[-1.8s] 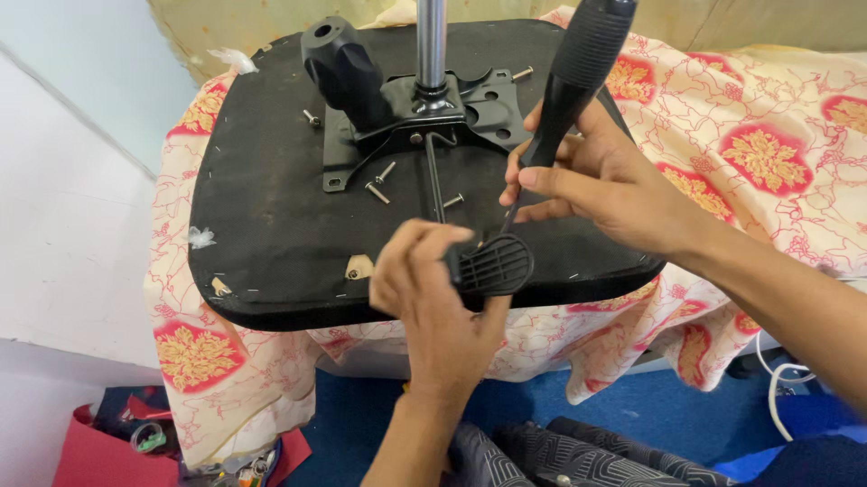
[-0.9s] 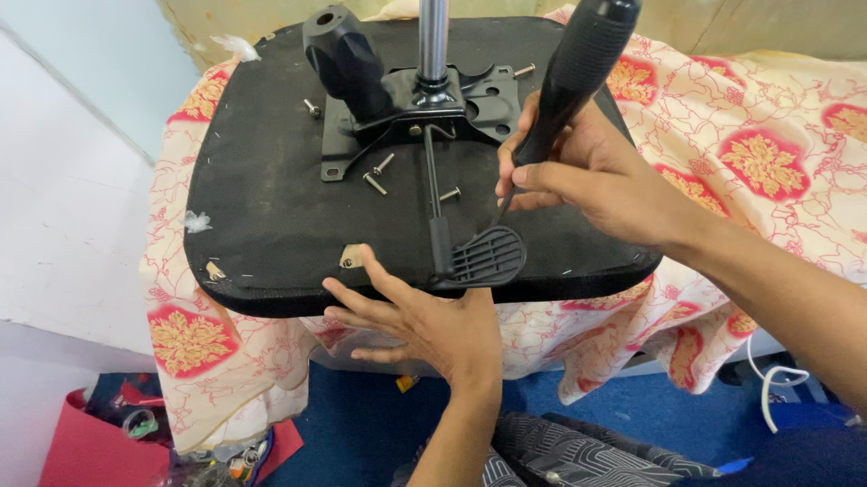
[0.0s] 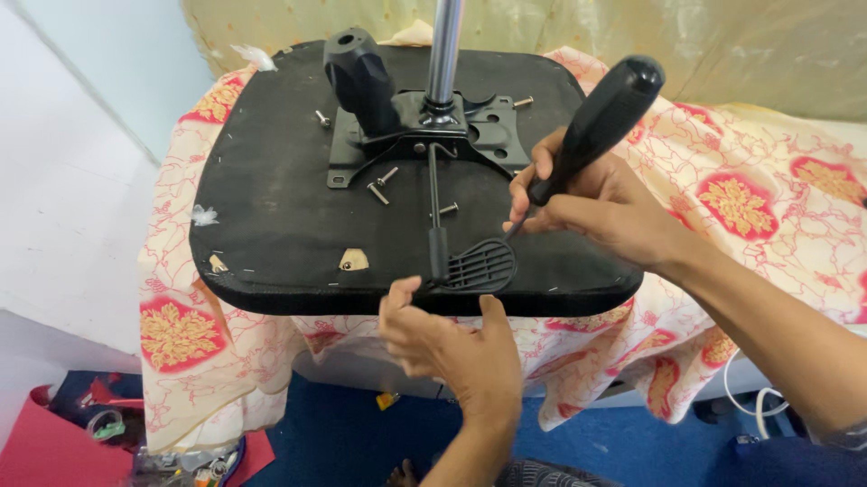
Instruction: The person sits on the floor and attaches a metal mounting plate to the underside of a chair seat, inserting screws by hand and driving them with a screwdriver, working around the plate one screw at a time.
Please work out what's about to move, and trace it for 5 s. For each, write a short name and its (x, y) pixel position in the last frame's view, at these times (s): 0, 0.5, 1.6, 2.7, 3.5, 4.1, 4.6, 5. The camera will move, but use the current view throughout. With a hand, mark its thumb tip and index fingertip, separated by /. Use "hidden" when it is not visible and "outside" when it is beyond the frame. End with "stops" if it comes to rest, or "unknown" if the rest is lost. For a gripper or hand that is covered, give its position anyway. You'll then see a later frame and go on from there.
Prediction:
black-handled screwdriver: (591, 135) (539, 130) (539, 134) (531, 120) (523, 110) (530, 114) (522, 129) (535, 122)
left hand: (487, 296)/(406, 276) (494, 287)/(470, 190) (566, 169)/(513, 122) (563, 123)/(532, 52) (542, 110)/(546, 36) (539, 111)/(568, 41) (557, 65)/(563, 33) (588, 95)/(583, 61)
right hand: (545, 211)/(543, 177) (503, 206)/(501, 166) (514, 224)/(491, 186) (509, 203)/(481, 173) (507, 201)/(486, 172) (503, 206)/(483, 150) (516, 200)/(485, 155) (524, 210)/(505, 178)

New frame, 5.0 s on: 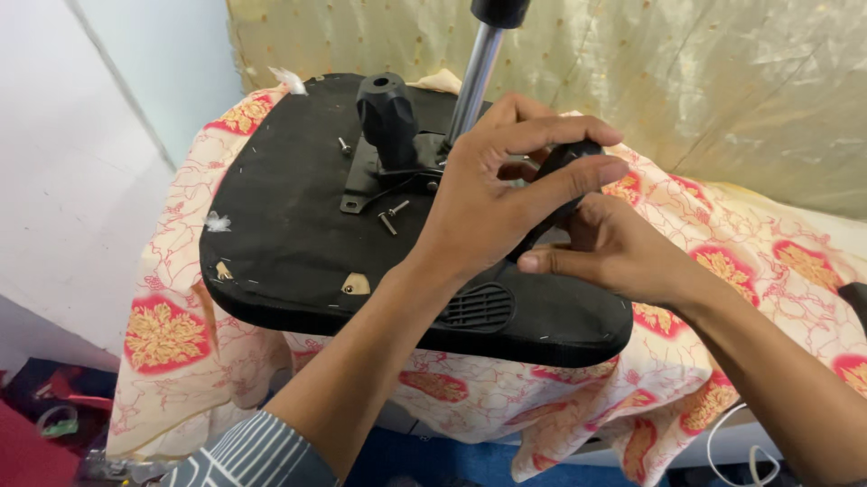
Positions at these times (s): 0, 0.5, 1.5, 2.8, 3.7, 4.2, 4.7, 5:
left hand: (611, 175)/(608, 145) (583, 185)/(577, 133) (468, 253)/(491, 241) (483, 264)/(485, 252) (518, 271)/(505, 255) (515, 274)/(502, 263) (507, 276)/(504, 257) (503, 272)/(504, 259)
right hand: (533, 262)/(518, 229) (522, 253)/(514, 211) (529, 248)/(508, 223) (517, 256)/(510, 229) (529, 254)/(530, 217) (536, 250)/(516, 179) (521, 248)/(518, 190) (514, 254)/(528, 187)

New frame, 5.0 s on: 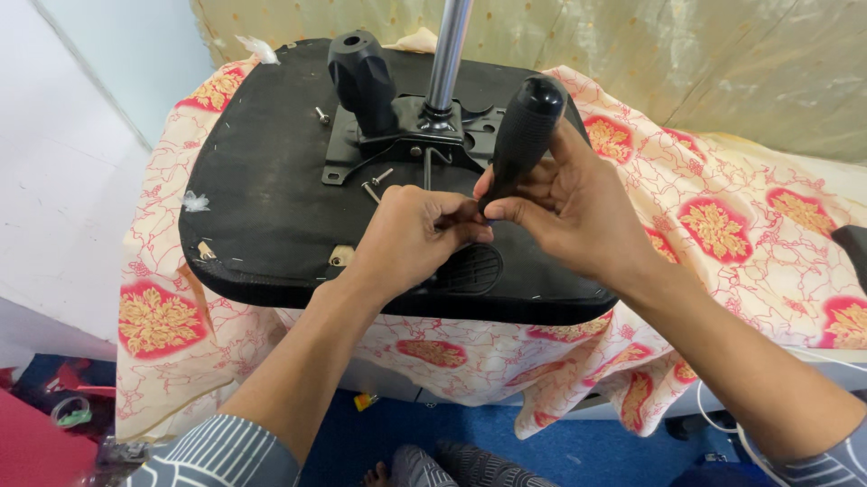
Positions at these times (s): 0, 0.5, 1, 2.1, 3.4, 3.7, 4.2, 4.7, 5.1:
black-handled screwdriver: (520, 146) (517, 139) (523, 130) (503, 124) (523, 122) (535, 121) (532, 138) (555, 140) (534, 141)
right hand: (496, 212)/(507, 139) (497, 203)/(491, 139) (493, 177)/(506, 144) (472, 141)/(492, 152) (480, 148)/(511, 158) (493, 133)/(526, 156) (495, 175)/(524, 178) (508, 148)/(532, 174) (493, 173)/(510, 180)

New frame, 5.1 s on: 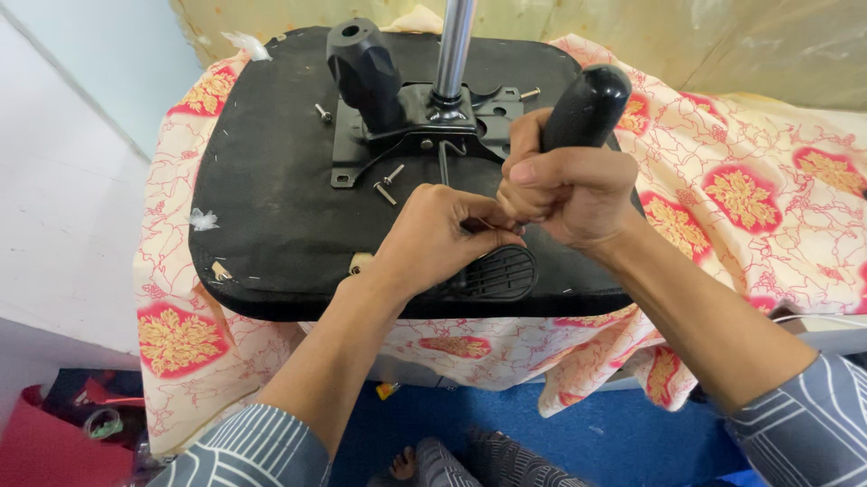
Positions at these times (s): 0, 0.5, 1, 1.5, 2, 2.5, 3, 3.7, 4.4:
black-handled screwdriver: (574, 131) (545, 133) (546, 130) (512, 131) (523, 131) (535, 86) (528, 72) (398, 101) (411, 82)
silver screw: (385, 193) (385, 193) (385, 193) (385, 193) (381, 191) (378, 188) (352, 254) stops
left hand: (516, 244)/(514, 224) (506, 240)/(512, 226) (504, 244)/(507, 229) (502, 245)/(508, 223) (477, 234)/(470, 205) (394, 202)/(371, 188) (358, 270)/(366, 251) (350, 275)/(373, 253) (361, 271)/(365, 251)
right hand: (530, 169)/(548, 175) (503, 176)/(517, 176) (499, 171)/(526, 175) (489, 188)/(499, 171) (483, 160)/(502, 167) (499, 107)/(509, 74) (516, 46)/(522, 40) (389, 137)/(372, 79) (403, 126)/(380, 48)

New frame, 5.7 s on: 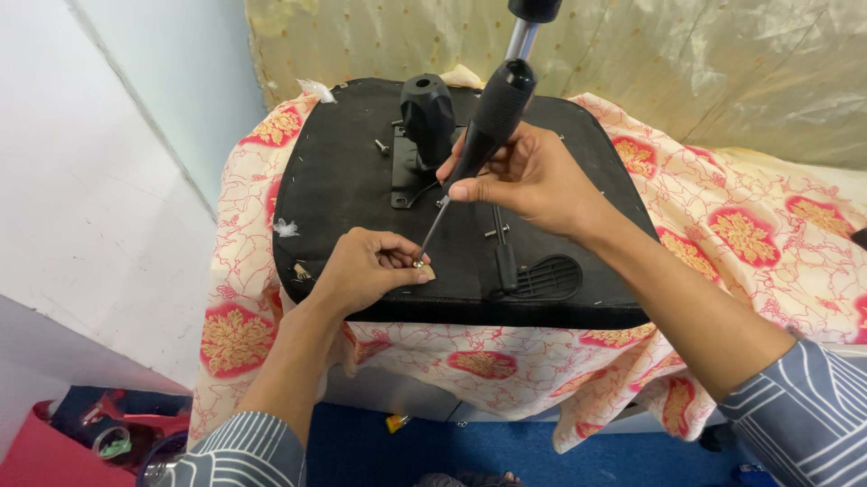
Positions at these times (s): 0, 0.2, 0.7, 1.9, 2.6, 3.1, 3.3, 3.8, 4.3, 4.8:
black-handled screwdriver: (488, 133) (474, 131) (446, 116) (446, 110) (449, 115) (440, 122) (445, 122) (454, 132) (466, 124) (450, 134)
left hand: (427, 277)/(424, 262) (426, 277)/(425, 261) (424, 273)/(416, 258) (422, 268)/(416, 247) (421, 269)/(419, 239) (426, 268)/(424, 254) (424, 265)/(422, 245) (427, 263)/(420, 241) (432, 267)/(420, 251) (419, 263)/(422, 244)
right hand: (452, 193)/(452, 148) (445, 203)/(450, 168) (434, 178)/(424, 135) (420, 168)/(421, 144) (434, 175)/(424, 114) (430, 183)/(424, 127) (437, 181)/(421, 127) (441, 203)/(435, 171) (446, 188)/(436, 151) (441, 205)/(432, 169)

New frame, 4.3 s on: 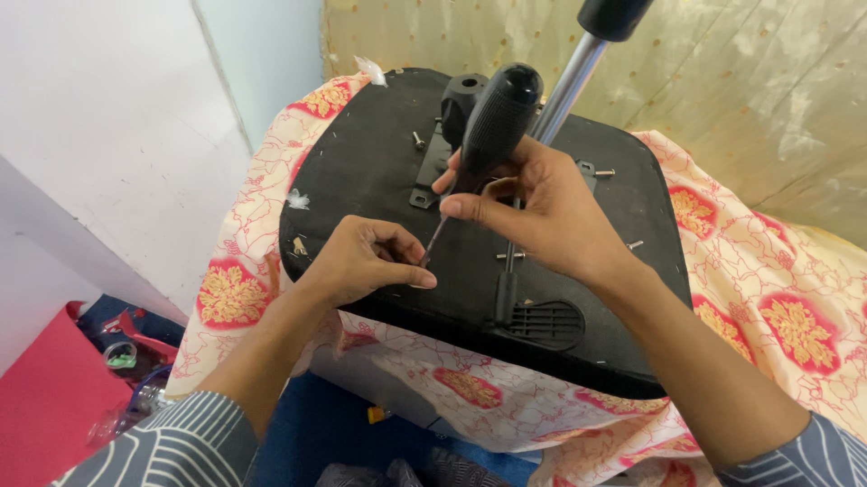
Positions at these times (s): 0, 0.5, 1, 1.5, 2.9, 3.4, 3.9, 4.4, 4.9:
black-handled screwdriver: (488, 146) (467, 154) (503, 151) (481, 149) (473, 135) (467, 136) (456, 140) (456, 133) (475, 141)
left hand: (428, 283)/(421, 263) (413, 276)/(423, 256) (415, 284)/(425, 243) (419, 285)/(427, 237) (417, 282)/(426, 242) (417, 283)/(426, 241) (419, 287)/(429, 238) (414, 282)/(427, 238) (435, 264)/(440, 248)
right hand: (450, 210)/(451, 168) (439, 227)/(441, 186) (449, 205)/(468, 153) (443, 214)/(456, 158) (432, 195)/(441, 137) (427, 208)/(438, 162) (426, 214)/(434, 156) (431, 204)/(430, 141) (418, 205)/(438, 143)

